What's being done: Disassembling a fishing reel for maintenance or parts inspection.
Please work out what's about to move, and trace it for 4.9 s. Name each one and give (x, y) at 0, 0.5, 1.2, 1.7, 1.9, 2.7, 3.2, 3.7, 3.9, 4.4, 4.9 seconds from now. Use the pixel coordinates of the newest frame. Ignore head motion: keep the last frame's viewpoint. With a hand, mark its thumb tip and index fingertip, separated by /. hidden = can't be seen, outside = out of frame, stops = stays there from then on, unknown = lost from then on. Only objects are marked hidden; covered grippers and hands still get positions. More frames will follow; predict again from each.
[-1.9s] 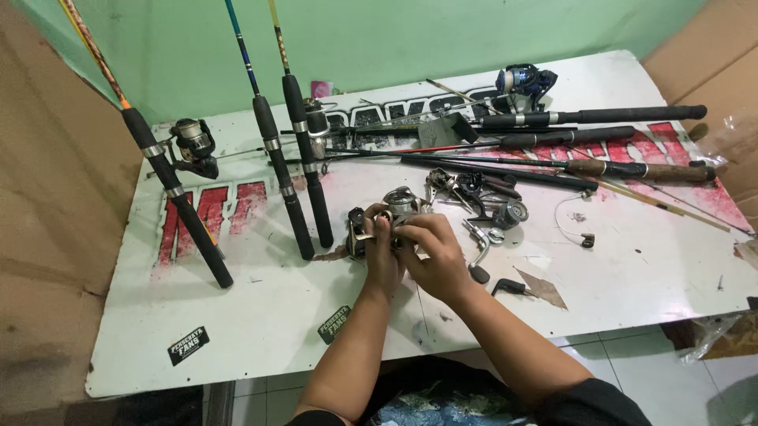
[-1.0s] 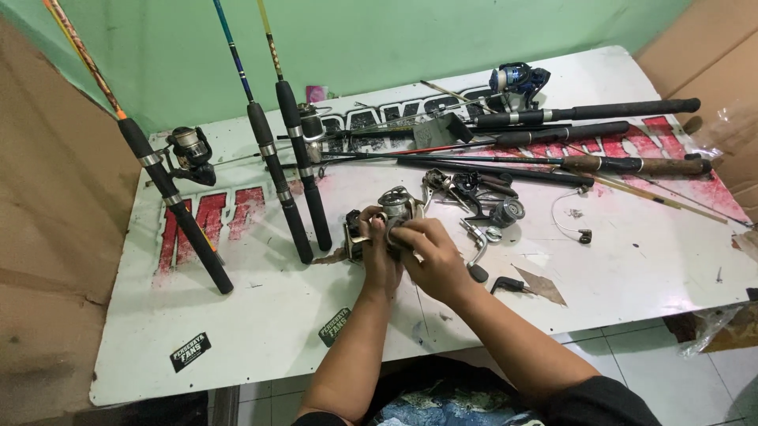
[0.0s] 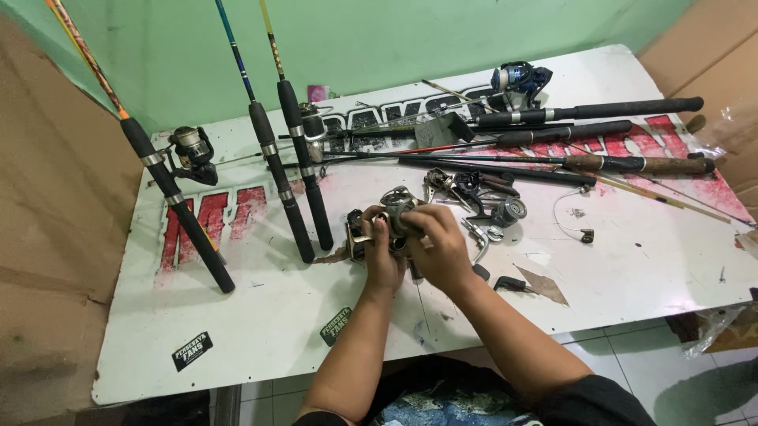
right hand: (413, 230)/(404, 214) (413, 226)/(404, 213) (402, 237)/(393, 223) (408, 229)/(399, 217) (411, 227)/(404, 215) (410, 230)/(401, 217) (407, 236)/(395, 223) (408, 240)/(398, 220) (406, 231)/(400, 215) (404, 238)/(398, 215) (401, 239)/(401, 220)

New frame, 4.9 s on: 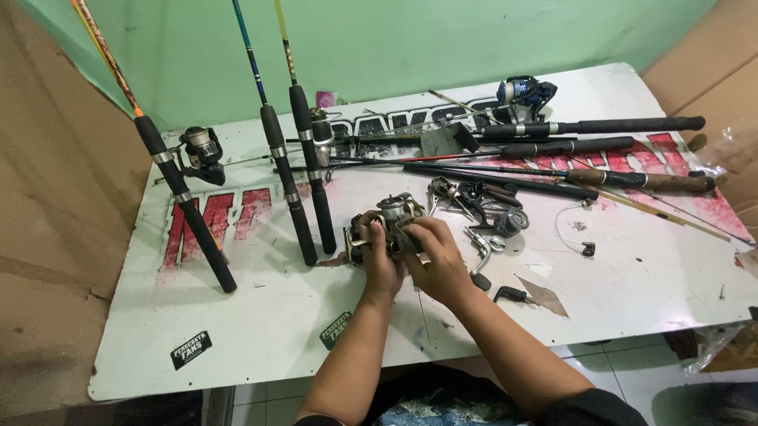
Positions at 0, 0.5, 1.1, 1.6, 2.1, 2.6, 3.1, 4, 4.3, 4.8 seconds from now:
left hand: (368, 223)/(375, 212) (376, 225)/(383, 215) (372, 221)/(378, 211) (375, 222)/(382, 213) (373, 223)/(381, 214) (370, 222)/(380, 216) (372, 223)/(380, 215) (373, 225)/(382, 216) (394, 229)/(384, 215) (398, 229)/(386, 214)

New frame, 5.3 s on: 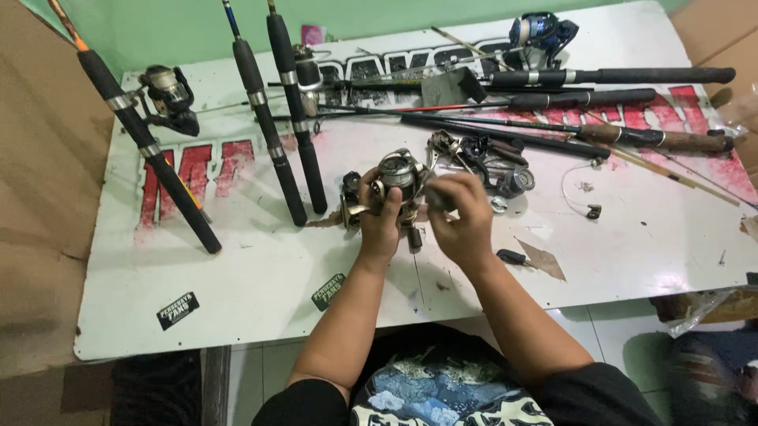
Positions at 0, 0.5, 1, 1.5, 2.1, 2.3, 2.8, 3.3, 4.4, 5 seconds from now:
folded grey sandpaper piece: (439, 199) (425, 200) (426, 208) (433, 200) (440, 194) (437, 195) (430, 201) (431, 203) (439, 191) (434, 200)
left hand: (395, 193)/(383, 170) (425, 204)/(398, 181) (424, 205)/(401, 182) (418, 206)/(399, 177) (411, 204)/(404, 177) (406, 198)/(401, 173) (404, 192)/(396, 177) (412, 199)/(404, 181) (413, 196)/(403, 181) (389, 194)/(403, 173)
right hand: (430, 195)/(426, 182) (423, 197)/(413, 186) (419, 200)/(413, 197) (428, 201)/(422, 185) (438, 193)/(430, 181) (433, 193)/(424, 182) (424, 196)/(417, 189) (428, 196)/(419, 186) (435, 190)/(427, 175) (430, 196)/(423, 184)

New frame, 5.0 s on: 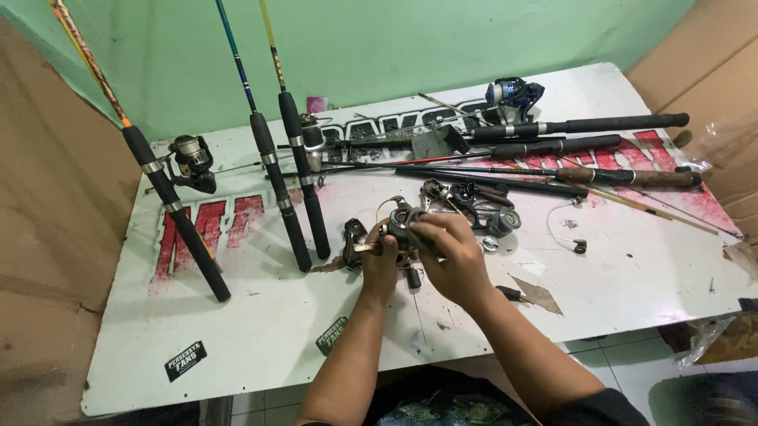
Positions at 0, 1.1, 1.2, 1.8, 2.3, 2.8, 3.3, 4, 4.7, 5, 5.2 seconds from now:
folded grey sandpaper piece: (423, 240) (423, 236) (425, 228) (429, 231) (427, 234) (427, 229) (428, 228) (433, 224) (427, 234) (423, 235) (429, 234)
left hand: (383, 238)/(396, 219) (389, 237)/(389, 218) (398, 239)/(390, 219) (400, 241)/(393, 219) (416, 243)/(391, 220) (424, 255)/(392, 220) (429, 254)/(397, 219) (397, 234)/(398, 219) (408, 238)/(392, 222) stops
right hand: (419, 237)/(411, 226) (416, 236)/(410, 214) (422, 227)/(416, 207) (422, 229)/(419, 215) (422, 231)/(416, 221) (420, 231)/(419, 213) (408, 235)/(412, 209) (419, 224)/(422, 208) (420, 227)/(414, 217) (420, 233)/(412, 223) (426, 227)/(418, 217)

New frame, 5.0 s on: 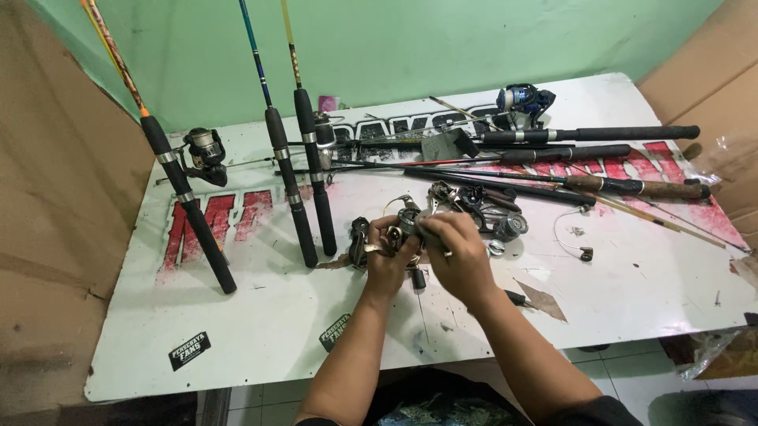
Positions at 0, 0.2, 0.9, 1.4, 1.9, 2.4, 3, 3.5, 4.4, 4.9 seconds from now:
silver spinning reel: (404, 226) (406, 226) (405, 227) (402, 226) (403, 226) (398, 225) (404, 227) (416, 228) (400, 231) (385, 230)
folded grey sandpaper piece: (430, 234) (436, 234) (429, 236) (415, 252) (421, 245) (412, 257) (430, 249) (441, 247) (434, 247) (428, 242)
left hand: (416, 239)/(400, 222) (418, 239)/(401, 222) (416, 237)/(401, 221) (387, 229)/(390, 217) (387, 227)/(389, 218) (373, 227)/(377, 216) (384, 226)/(382, 213) (393, 230)/(401, 211) (431, 251)/(406, 210) (408, 233)/(404, 209)
right hand: (427, 233)/(420, 222) (433, 226)/(426, 216) (427, 232)/(415, 224) (411, 252)/(406, 238) (418, 244)/(412, 229) (410, 256)/(403, 245) (409, 249)/(413, 232) (406, 249)/(412, 229) (412, 253)/(416, 224) (414, 246)/(417, 227)

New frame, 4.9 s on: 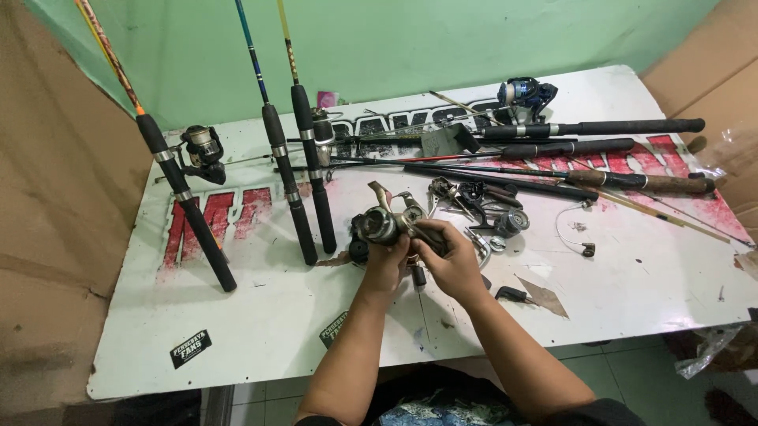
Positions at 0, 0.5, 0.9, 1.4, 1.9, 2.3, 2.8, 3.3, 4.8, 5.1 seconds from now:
folded grey sandpaper piece: (429, 239) (425, 249) (421, 255) (423, 248) (423, 253) (420, 258) (420, 261) (421, 261) (422, 257) (432, 232)
left hand: (408, 229)/(405, 205) (410, 237)/(394, 198) (406, 240)/(394, 198) (406, 238)/(395, 196) (407, 242)/(394, 197) (402, 238)/(393, 200) (401, 238)/(390, 196) (402, 240)/(393, 198) (408, 238)/(395, 200) (412, 229)/(414, 225)
right hand: (414, 243)/(417, 223) (412, 251)/(409, 237) (411, 256)/(404, 243) (415, 248)/(406, 235) (414, 254)/(405, 241) (411, 252)/(403, 244) (410, 255)/(400, 246) (411, 255)/(402, 247) (412, 252)/(401, 243) (446, 227)/(451, 221)

